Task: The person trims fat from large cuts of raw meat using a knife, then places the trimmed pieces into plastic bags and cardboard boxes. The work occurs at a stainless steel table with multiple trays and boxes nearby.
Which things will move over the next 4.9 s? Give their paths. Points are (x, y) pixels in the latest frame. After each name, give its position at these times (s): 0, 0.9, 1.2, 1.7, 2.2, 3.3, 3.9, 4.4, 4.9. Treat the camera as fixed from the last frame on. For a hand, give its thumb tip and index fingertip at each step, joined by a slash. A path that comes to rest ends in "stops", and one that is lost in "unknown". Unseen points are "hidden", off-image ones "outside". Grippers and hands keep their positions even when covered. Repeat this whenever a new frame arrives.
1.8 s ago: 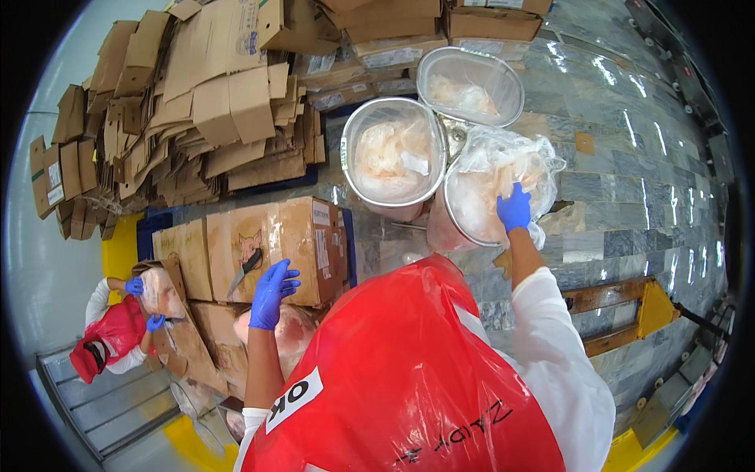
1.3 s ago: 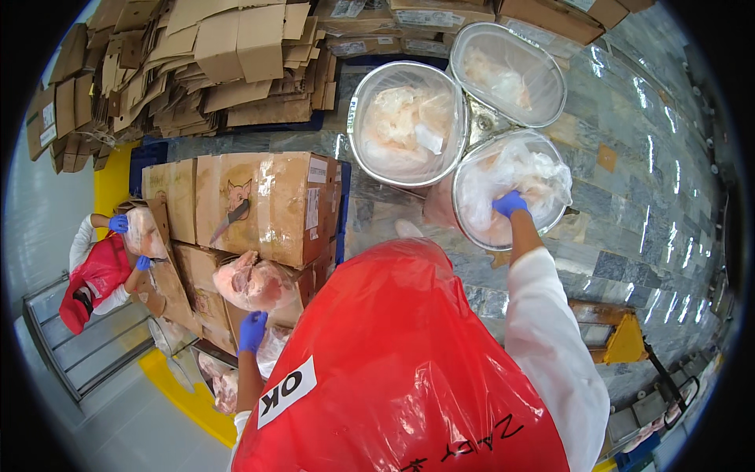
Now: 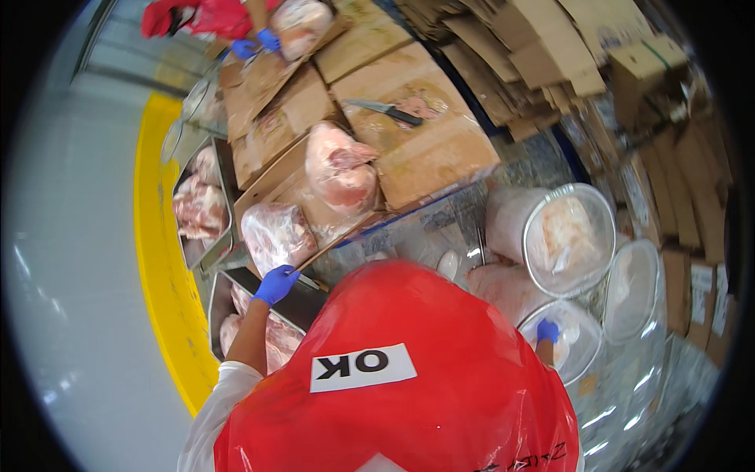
large raw pork leg: (342, 169) (342, 169) (342, 169) (348, 169) (341, 189) (358, 205) (386, 223) (393, 211) (358, 203)
left hand: (300, 274)/(293, 270) (321, 309)/(325, 310) (307, 305)/(314, 307) (285, 265)/(289, 266) (309, 217)/(313, 225) (322, 213)/(295, 221) (321, 243)/(336, 241) (312, 227)/(325, 220) (283, 260)/(293, 246)
right hand: (544, 320)/(549, 322) (560, 254)/(575, 251) (471, 191)/(484, 180) (360, 139)/(374, 131) (321, 174)/(335, 156) (345, 145)/(358, 155) (364, 153)/(361, 165) (376, 155)/(372, 161) (295, 147)/(300, 161)

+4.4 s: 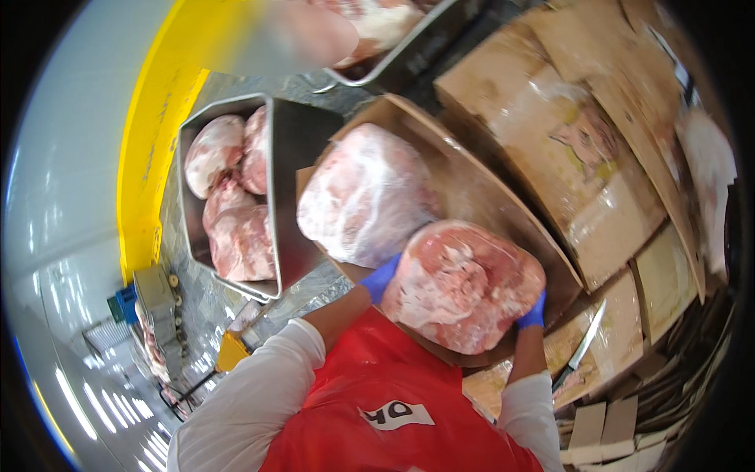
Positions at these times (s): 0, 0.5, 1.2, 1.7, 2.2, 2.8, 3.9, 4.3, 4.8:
large raw pork leg: (465, 287) (464, 275) (236, 141) stops
clear plastic bag: (367, 198) (367, 198) (367, 198) (367, 198) (367, 198) (367, 198) (370, 212) (353, 222) (393, 215)
left hand: (409, 254)/(427, 262) (341, 273)/(369, 272) (185, 283)/(191, 266) (219, 272)/(236, 264) (261, 231)/(276, 233) (293, 268)/(292, 257) (372, 252)/(380, 268) (402, 286)/(400, 283) (353, 259)/(351, 236)
right hand: (529, 277)/(521, 267) (536, 255)/(511, 242) (45, 236)/(117, 232) (506, 382)/(519, 380) (478, 415)/(477, 413) (517, 376)/(518, 373) (476, 375)/(488, 364) (392, 274)/(397, 248) (488, 236)/(483, 233)

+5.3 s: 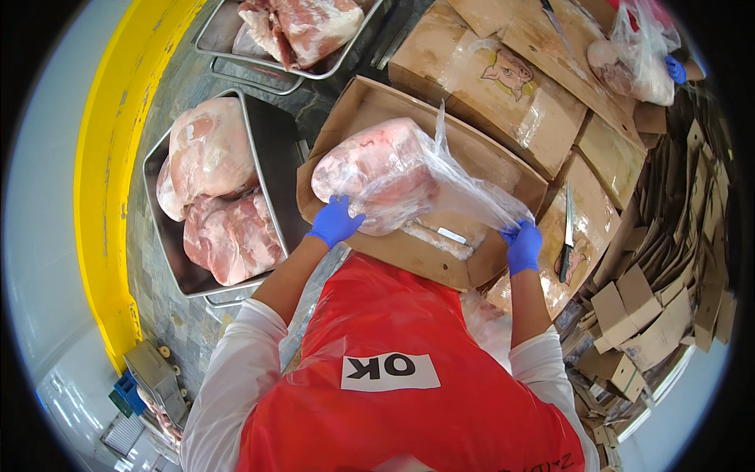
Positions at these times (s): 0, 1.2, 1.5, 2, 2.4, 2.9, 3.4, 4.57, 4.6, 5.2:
large raw pork leg: (375, 175) (399, 184) (383, 183) (386, 180) (386, 180) (386, 180) (376, 178) (374, 174) (375, 174) (368, 177)
clear plastic bag: (432, 183) (460, 180) (467, 182) (426, 181) (420, 182) (424, 189) (415, 186) (406, 174) stops
left hand: (361, 217)/(346, 196) (446, 79)/(436, 72) (431, 152)/(419, 125) (376, 104)/(371, 98) (355, 129)/(351, 130) (345, 159)/(336, 155) (346, 177)/(331, 183) (343, 179)/(343, 171) (345, 180)/(344, 171) (341, 194)/(341, 192)
right hand: (521, 221)/(517, 215) (517, 254)/(517, 247) (515, 256)/(515, 248) (512, 255)/(511, 251) (529, 242)/(522, 239) (516, 235)/(508, 234) (518, 234)/(513, 230) (540, 222)/(536, 216) (540, 222)/(536, 217) (538, 213)/(533, 209)

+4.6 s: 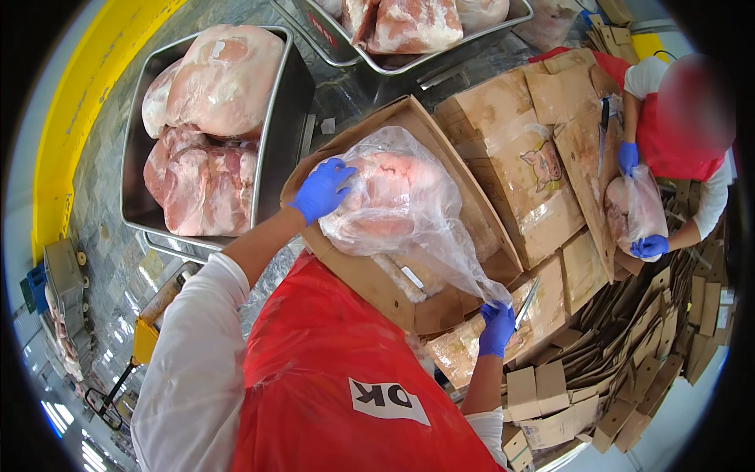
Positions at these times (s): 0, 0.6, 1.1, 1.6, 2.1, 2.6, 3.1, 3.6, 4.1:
large raw pork leg: (387, 198) (380, 200) (380, 200) (380, 200) (393, 232) (385, 238) (364, 229) (353, 226) (354, 242)
clear plastic bag: (415, 212) (412, 209) (405, 211) (408, 208) (393, 206) (363, 226) (343, 216) (335, 219) (339, 225)
left hand: (348, 185)/(351, 176) (338, 197)/(338, 194) (314, 194)/(301, 192) (310, 223)/(303, 223) (359, 299)/(349, 298) (408, 291)/(400, 289) (307, 227)/(294, 218) (263, 230)/(273, 240) (287, 247)/(288, 261)
right hand: (503, 303)/(501, 296) (504, 293)/(500, 288) (507, 290)/(503, 285) (497, 271)/(502, 259) (383, 305)/(384, 276) (453, 294)/(452, 291) (413, 266)/(422, 253) (416, 277)/(416, 275) (413, 301)/(411, 306)

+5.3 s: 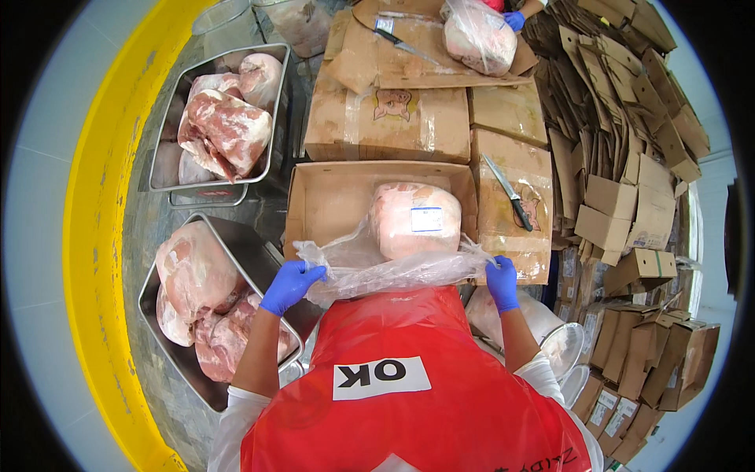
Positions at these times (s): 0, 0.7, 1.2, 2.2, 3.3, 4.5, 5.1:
large raw pork leg: (415, 221) (415, 221) (415, 221) (415, 221) (423, 194) (420, 216) (420, 216)
clear plastic bag: (383, 268) (350, 264) (382, 228) (394, 233) (404, 208) (397, 243) (406, 238)
left hand: (323, 270)/(322, 280) (311, 280)/(304, 286) (408, 255)/(411, 228) (424, 256)/(421, 253) (443, 228)/(447, 228) (382, 262)/(381, 268) (391, 239)/(382, 212)
right hand: (487, 265)/(488, 263) (426, 238)/(423, 213) (422, 257)/(418, 253) (434, 257)/(444, 235) (439, 234)/(436, 231) (431, 262)/(434, 258) (462, 226)/(466, 229)

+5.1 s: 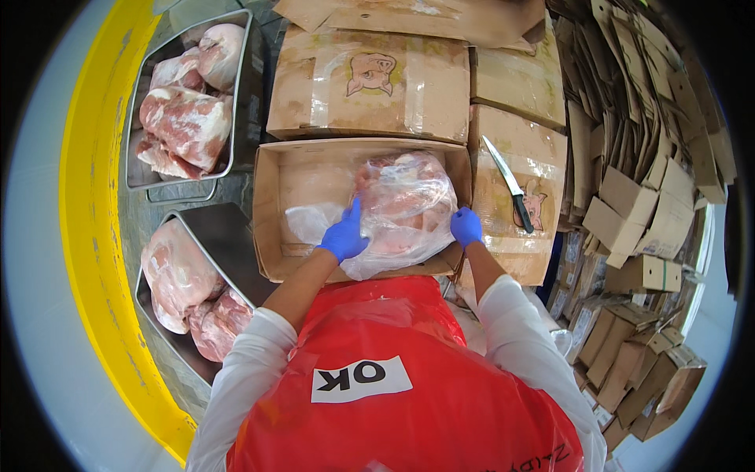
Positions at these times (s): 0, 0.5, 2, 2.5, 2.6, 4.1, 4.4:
clear plastic bag: (386, 230) (392, 237) (357, 226) (362, 212) (366, 207) (375, 219) (386, 220)
left hand: (367, 238)/(357, 206) (350, 269)/(345, 261) (328, 256)/(315, 239) (358, 226)/(325, 195) (368, 221)/(336, 187) (346, 226)/(321, 215) (350, 225)/(347, 224)
right hand: (453, 214)/(458, 216) (460, 223)/(464, 226) (363, 141)/(359, 122) (442, 215)/(453, 216) (441, 217)/(449, 218) (487, 213)/(500, 195) (423, 264)/(424, 239)

